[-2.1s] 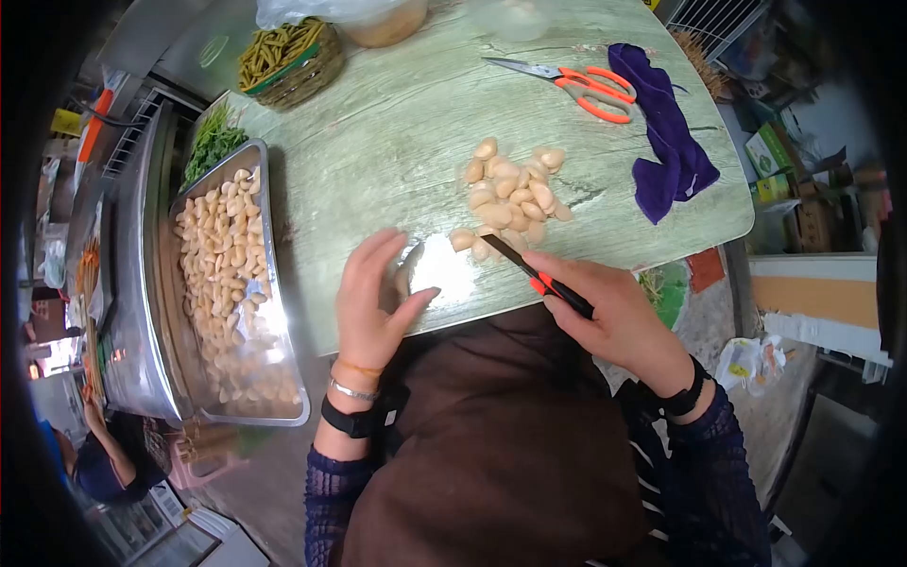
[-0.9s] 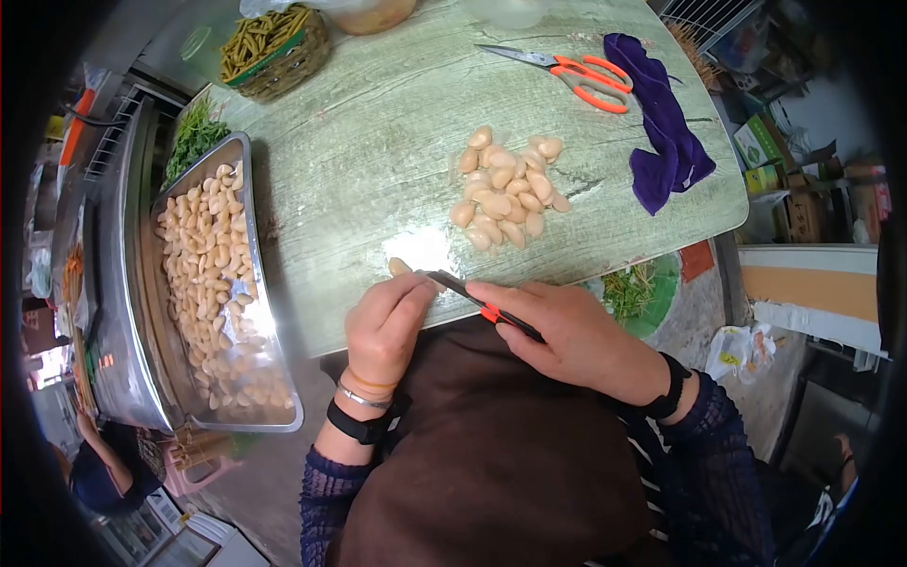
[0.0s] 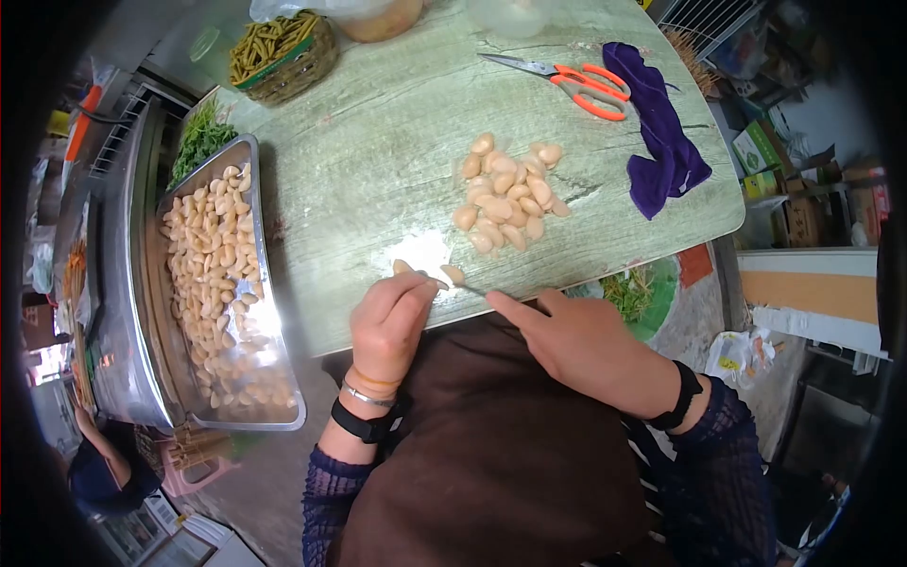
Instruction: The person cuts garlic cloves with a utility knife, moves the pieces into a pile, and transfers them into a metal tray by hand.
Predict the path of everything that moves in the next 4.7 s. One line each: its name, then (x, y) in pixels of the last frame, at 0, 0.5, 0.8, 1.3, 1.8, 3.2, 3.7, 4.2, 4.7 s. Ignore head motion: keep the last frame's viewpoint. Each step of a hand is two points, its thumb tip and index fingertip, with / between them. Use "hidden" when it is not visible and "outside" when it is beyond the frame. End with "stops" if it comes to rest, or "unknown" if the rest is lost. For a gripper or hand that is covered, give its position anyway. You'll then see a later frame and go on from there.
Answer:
black and orange utility knife: (478, 292) (534, 291) (495, 316) (482, 304) (473, 298) (615, 249) (474, 283) (514, 228) (532, 248)
pile of cut garlic pieces: (506, 193) (506, 193) (506, 193) (506, 193) (506, 193) (535, 153) (507, 141) stops
peeled garlic clove: (402, 266) (412, 275) (418, 281) (418, 284) (415, 284) hidden hidden hidden hidden
left hand: (430, 294)/(431, 284) (419, 280)/(415, 258) (415, 298)/(418, 288) (410, 303)/(418, 292) (409, 302)/(416, 293) (543, 189)/(560, 133) (320, 324)/(301, 266) (199, 379)/(194, 371) (229, 370)/(218, 358)
right hand: (531, 334)/(498, 296) (546, 313)/(523, 267) (512, 334)/(482, 295) (499, 321)/(463, 283) (493, 310)/(454, 287) (610, 245)/(610, 199) (465, 304)/(437, 254) (505, 232)/(488, 193) (518, 264)/(520, 211)

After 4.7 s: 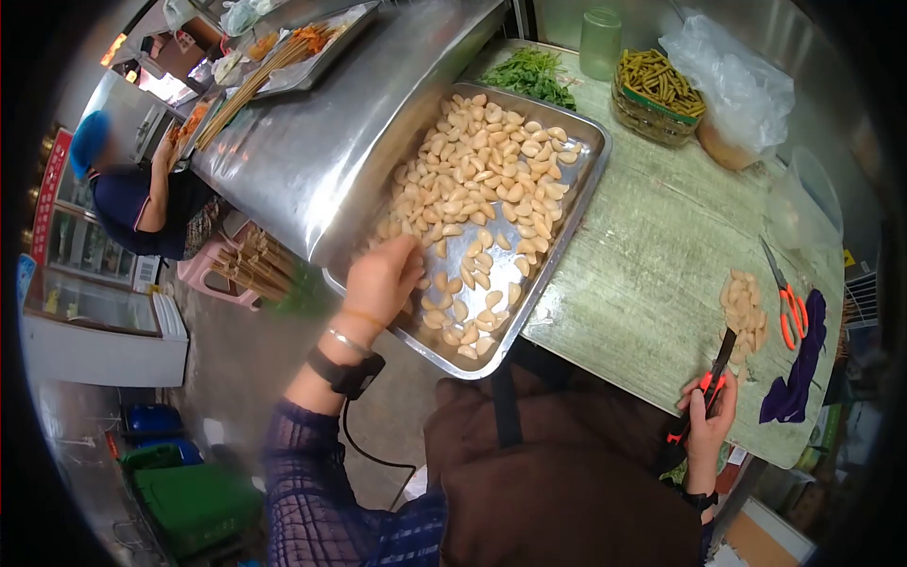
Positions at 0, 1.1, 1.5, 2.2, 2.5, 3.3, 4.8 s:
left hand: (419, 271)/(421, 254) (460, 285)/(450, 281) (449, 308)/(446, 293) (459, 273)/(457, 270) (444, 249)/(447, 243) (487, 223)/(483, 246) (439, 282)/(457, 279)

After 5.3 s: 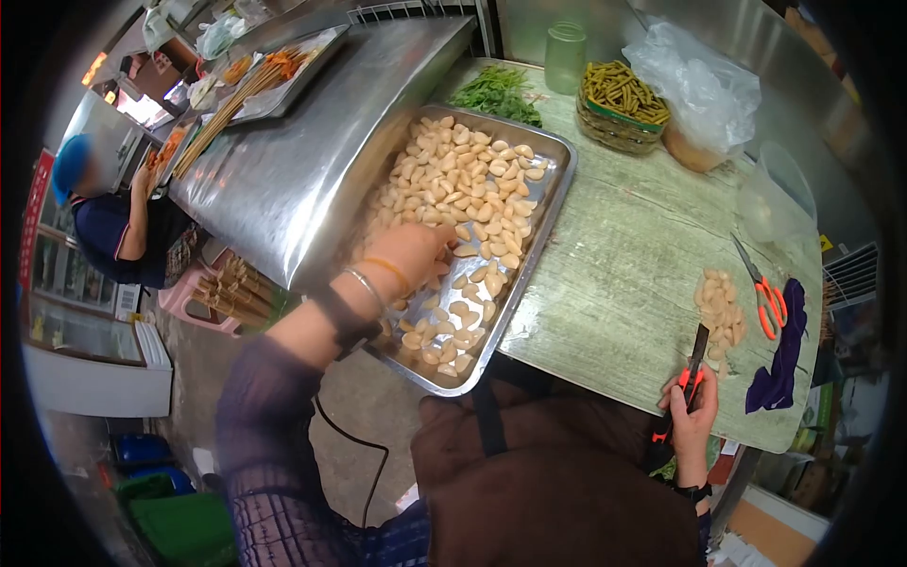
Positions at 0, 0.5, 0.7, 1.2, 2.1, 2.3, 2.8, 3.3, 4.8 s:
handful of peeled garlic cloves: hidden (409, 234) (408, 231) (408, 221) (534, 262) (552, 274) (589, 299) (615, 318) (615, 318)
left hand: (444, 263)/(445, 248) (421, 213)/(424, 224) (462, 234)/(456, 227) (412, 184)/(424, 193) (558, 257)/(553, 261) (643, 308)/(641, 300) (630, 324)/(634, 311) (364, 257)/(361, 255) (393, 227)/(388, 226)

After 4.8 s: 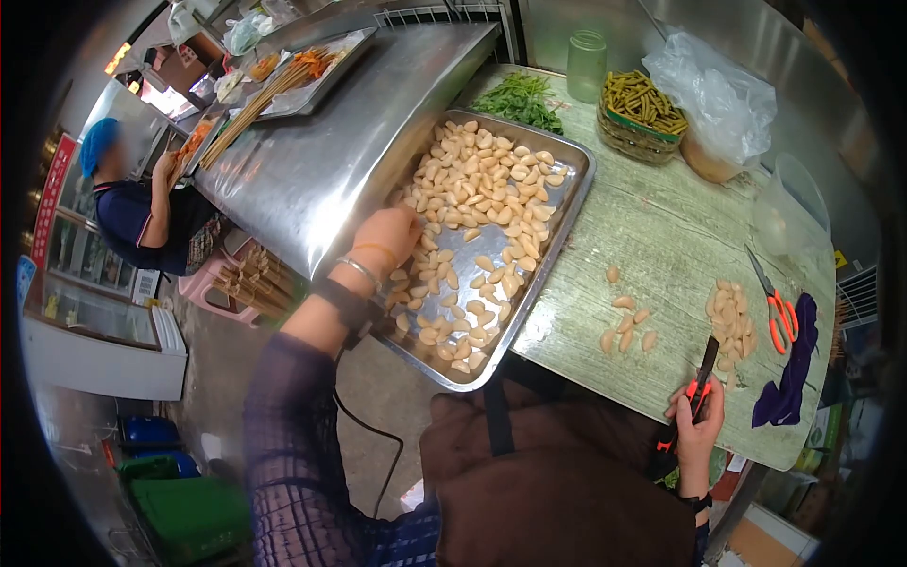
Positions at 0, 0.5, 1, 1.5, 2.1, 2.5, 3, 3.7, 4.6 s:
handful of peeled garlic cloves: hidden hidden (400, 227) (391, 240) (380, 256) (415, 292) (422, 268) (430, 234) hidden
left hand: (415, 226)/(410, 225) (420, 229)/(415, 231) (401, 196)/(408, 221) (461, 247)/(461, 230) (374, 220)/(391, 216) (417, 282)/(423, 284) (405, 225)/(400, 212) (434, 220)/(434, 226) (638, 386)/(661, 381)
right hand: (681, 398)/(701, 370) (680, 398)/(700, 370) (680, 399)/(698, 371) (680, 399)/(700, 370) (680, 398)/(700, 370) (679, 399)/(700, 370) (680, 398)/(700, 370) (678, 399)/(698, 371) (679, 419)/(699, 387)

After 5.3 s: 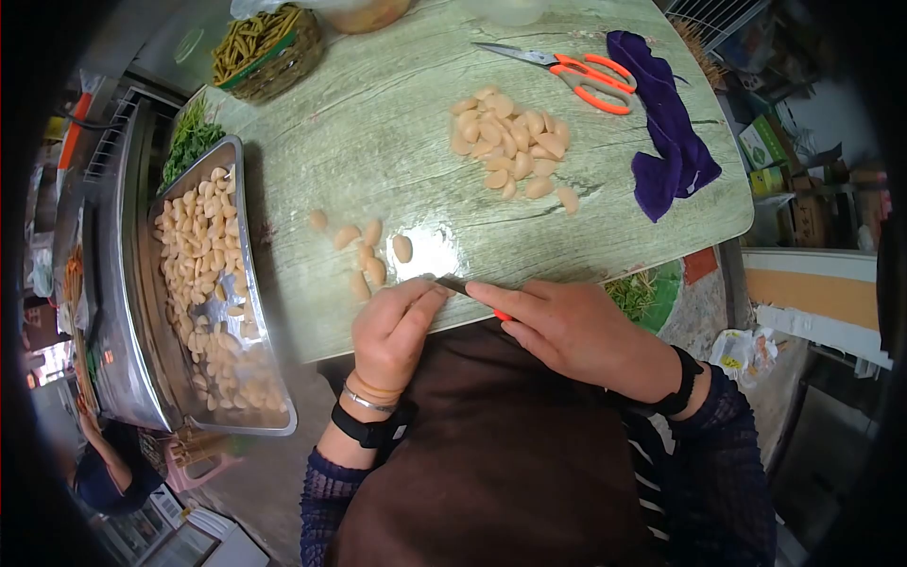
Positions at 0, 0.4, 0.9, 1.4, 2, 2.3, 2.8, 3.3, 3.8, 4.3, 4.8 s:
black and orange utility knife: (492, 308) (452, 285) (441, 285) (552, 267) (534, 275) (519, 296) (495, 302) (479, 304) (475, 301) (436, 277) (469, 292)
peeled garlic clove: (442, 289) (444, 287) (438, 287) (485, 220) (484, 193) stops
peeled garlic clove: (402, 248) (402, 248) (402, 248) (402, 248) (427, 271) (440, 283) (437, 278) stops
left hand: (431, 307)/(440, 290) (433, 305)/(441, 290) (435, 301)/(437, 296) (474, 259)/(472, 241) (449, 289)/(447, 271) (429, 299)/(437, 278) (428, 292)/(434, 279) (425, 292)/(430, 283) unknown
right hand: (508, 327)/(474, 286) (506, 329)/(469, 289) (506, 325)/(462, 291) (557, 284)/(536, 230) (545, 289)/(520, 244) (529, 314)/(503, 266) (507, 314)/(478, 275) (494, 321)/(461, 276) (498, 327)/(463, 279) (495, 325)/(454, 282) (525, 332)/(488, 292)

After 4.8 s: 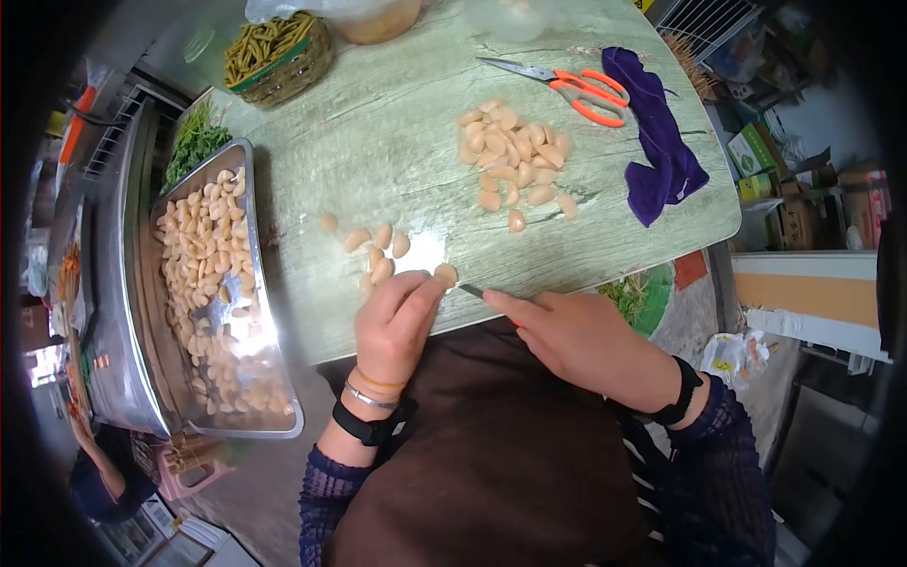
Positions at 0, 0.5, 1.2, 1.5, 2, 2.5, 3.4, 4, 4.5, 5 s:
black and orange utility knife: (476, 292) (512, 297) (532, 290) (526, 288) (525, 288) (518, 300) (506, 316) (467, 292) (565, 285) (535, 307)
handful of peeled garlic cloves: (377, 248) (377, 248) (348, 212) (332, 227) stops
peeled garlic clove: hidden hidden hidden hidden (433, 238) (454, 290) (465, 296) (462, 294) (506, 251) (506, 251)
peeled garlic clove: hidden hidden hidden hidden hidden (401, 223) (401, 223) (401, 223) (401, 223) (450, 297)
left hand: (436, 294)/(440, 282) (331, 274)/(361, 275) (394, 235)/(402, 207) (416, 261)/(414, 214) (439, 256)/(431, 218) (468, 312)/(468, 296) (450, 314)/(461, 297) (454, 309)/(458, 300) (477, 247)/(480, 228) (446, 312)/(453, 294)
right hand: (529, 330)/(495, 292) (520, 314)/(495, 271) (534, 306)/(516, 260) (531, 305)/(510, 260) (530, 307)/(510, 260) (526, 320)/(502, 271) (521, 340)/(495, 297) (516, 334)/(484, 295) (566, 304)/(549, 251) (540, 329)/(518, 277)

